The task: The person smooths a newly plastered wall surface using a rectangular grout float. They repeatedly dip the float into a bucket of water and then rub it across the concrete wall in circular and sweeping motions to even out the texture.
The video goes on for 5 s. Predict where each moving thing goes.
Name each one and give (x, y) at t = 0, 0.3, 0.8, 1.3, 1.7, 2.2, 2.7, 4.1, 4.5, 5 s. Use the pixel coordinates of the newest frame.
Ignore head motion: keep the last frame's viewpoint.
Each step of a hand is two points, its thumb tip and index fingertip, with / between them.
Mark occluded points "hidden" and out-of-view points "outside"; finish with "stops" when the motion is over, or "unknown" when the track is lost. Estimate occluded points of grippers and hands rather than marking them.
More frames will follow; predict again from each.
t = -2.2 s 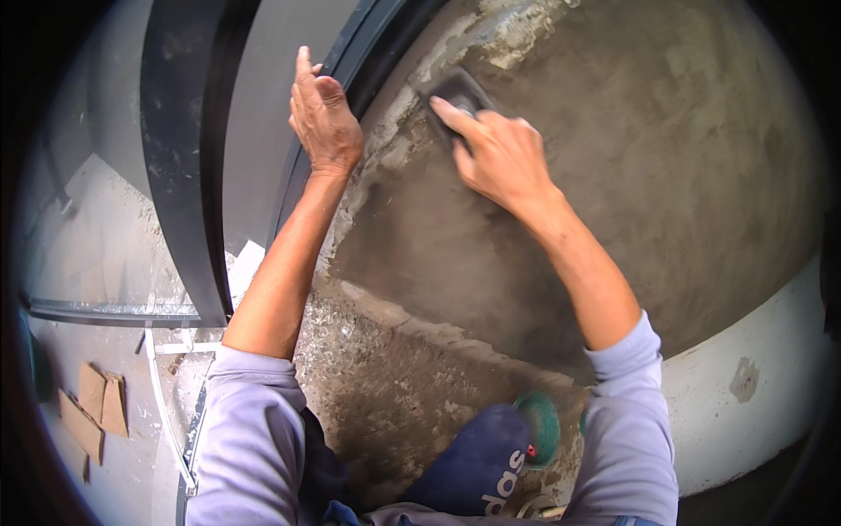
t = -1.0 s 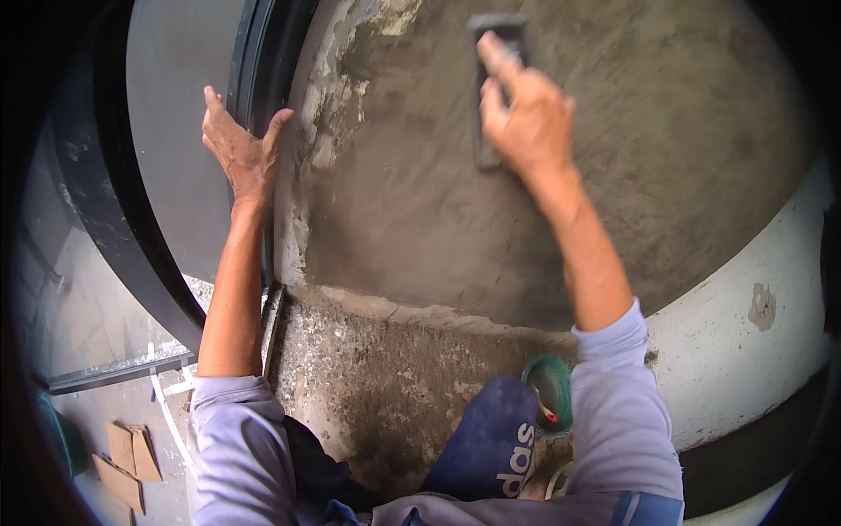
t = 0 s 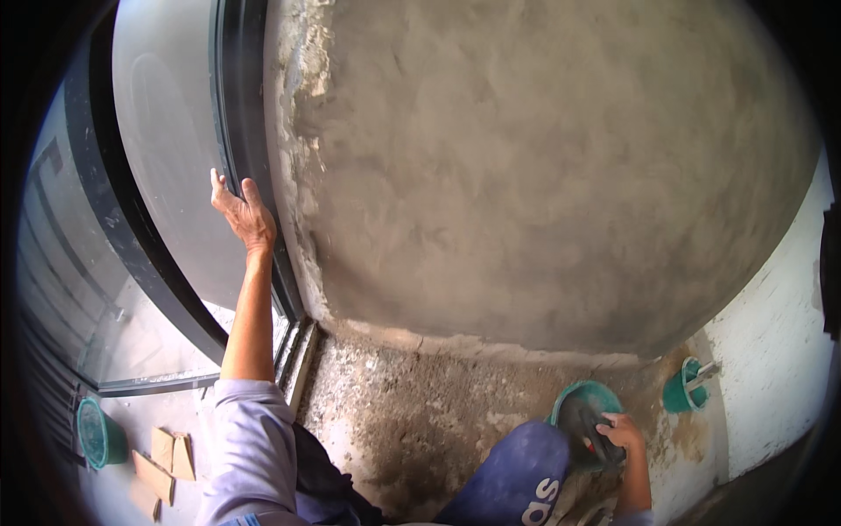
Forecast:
dark rectangular grout float: (598, 434) (551, 234) (488, 138) (438, 183) (455, 144) (420, 82) (410, 39) (432, 210) (447, 221) (457, 246)
left hand: (248, 179)/(211, 172) (254, 181)/(212, 175) (277, 180)/(219, 168) (258, 184)/(217, 171) (263, 186)/(229, 166) (235, 189)/(213, 168) (235, 190)/(218, 169) stops
right hand: (597, 426)/(602, 415) (549, 254)/(547, 212) (491, 157)/(461, 124) (441, 193)/(403, 173) (462, 161)/(421, 136) (419, 83)/(378, 57) (398, 27)/(366, 6) (440, 228)/(397, 203) (455, 233)/(414, 209) (464, 258)/(425, 242)

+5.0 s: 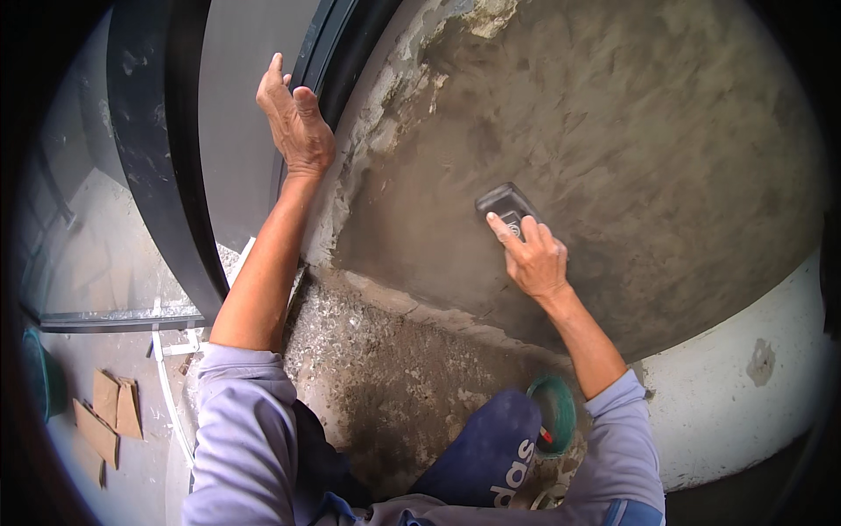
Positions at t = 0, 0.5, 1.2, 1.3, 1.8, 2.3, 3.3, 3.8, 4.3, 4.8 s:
dark rectangular grout float: (516, 230) (520, 242) (523, 366) (594, 404) (524, 429) (558, 376) (426, 292) (420, 295) (397, 302) (565, 425)
left hand: (306, 93)/(278, 55) (294, 94)/(268, 58) (328, 40)/outside (325, 59)/(275, 7) (285, 47)/(228, 11) (322, 61)/(250, 13) (347, 78)/(280, 11) (343, 80)/(270, 12) (345, 70)/(265, 9) (321, 56)/(256, 9)
right hand: (516, 242)/(490, 217) (520, 242)/(499, 211) (529, 358)/(525, 335) (594, 385)/(593, 372) (530, 417)/(528, 415) (562, 374)/(581, 351) (411, 303)/(421, 269) (407, 306)/(419, 274) (389, 312)/(402, 277) (566, 405)/(568, 398)

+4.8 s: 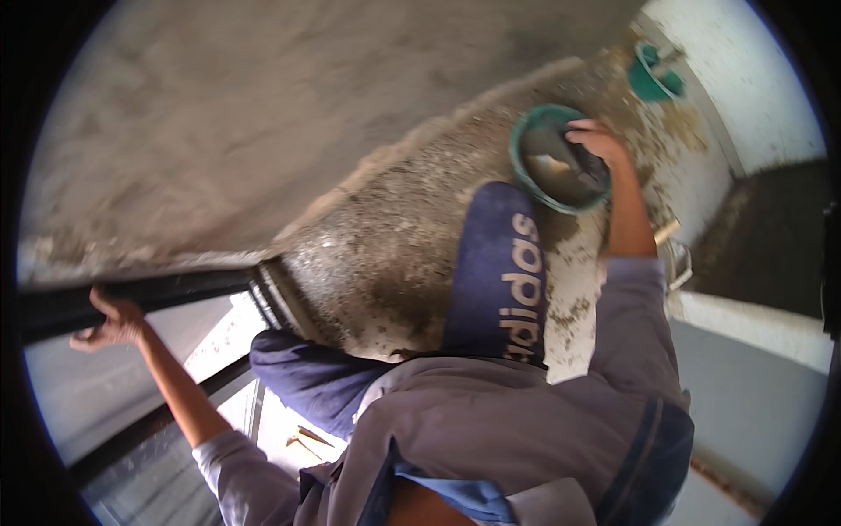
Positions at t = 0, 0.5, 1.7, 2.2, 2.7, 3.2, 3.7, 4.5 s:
dark rectangular grout float: (587, 158) (565, 159) (318, 191) (304, 202) (322, 204) (242, 230) (240, 232) (223, 249)
left hand: (96, 277)/(75, 335) (94, 287)/(74, 351) (237, 289)/(236, 272) (236, 287)/(236, 269) (272, 267)/(284, 263) (263, 246)/(253, 239) (232, 233)/(227, 251) (220, 246)/(212, 262)
right hand: (570, 136)/(570, 123) (559, 149)/(557, 128) (322, 199)/(294, 187) (312, 214)/(282, 208) (335, 214)/(301, 212) (245, 244)/(221, 211) (387, 276)/(374, 263) (396, 275)/(383, 266)

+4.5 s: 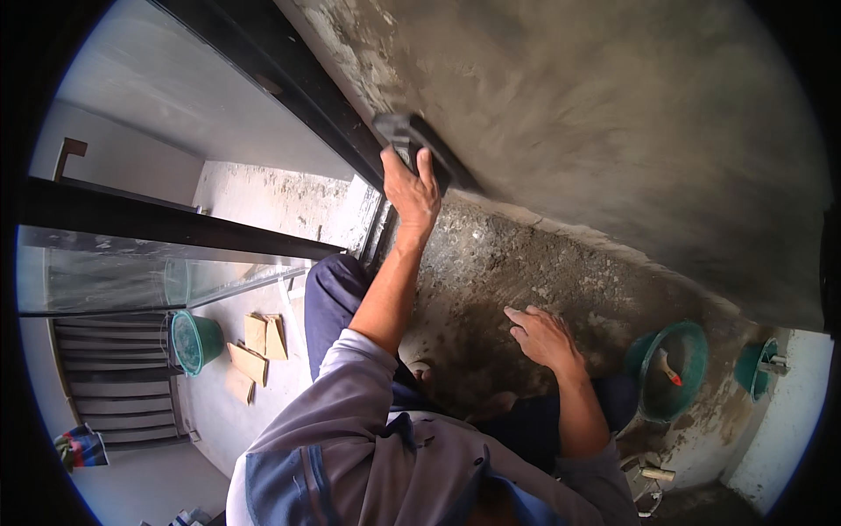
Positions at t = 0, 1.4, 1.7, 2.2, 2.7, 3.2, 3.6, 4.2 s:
dark rectangular grout float: (423, 153) (438, 181) (677, 300) (683, 352) (639, 362) (677, 340) (554, 197) (586, 212)
left hand: (425, 148)/(397, 147) (423, 172)/(425, 182) (679, 291)/(665, 273) (705, 352)/(710, 341) (644, 381)/(646, 376) (681, 338)/(685, 297) (537, 193)/(497, 181) (568, 208)/(531, 194)
right hand: (515, 332)/(510, 312) (508, 381)/(502, 356) (523, 402)/(521, 384) (544, 467)/(564, 433) (589, 462)/(591, 433) (586, 473)/(586, 447) (587, 453)/(582, 427) (590, 438)/(588, 412)

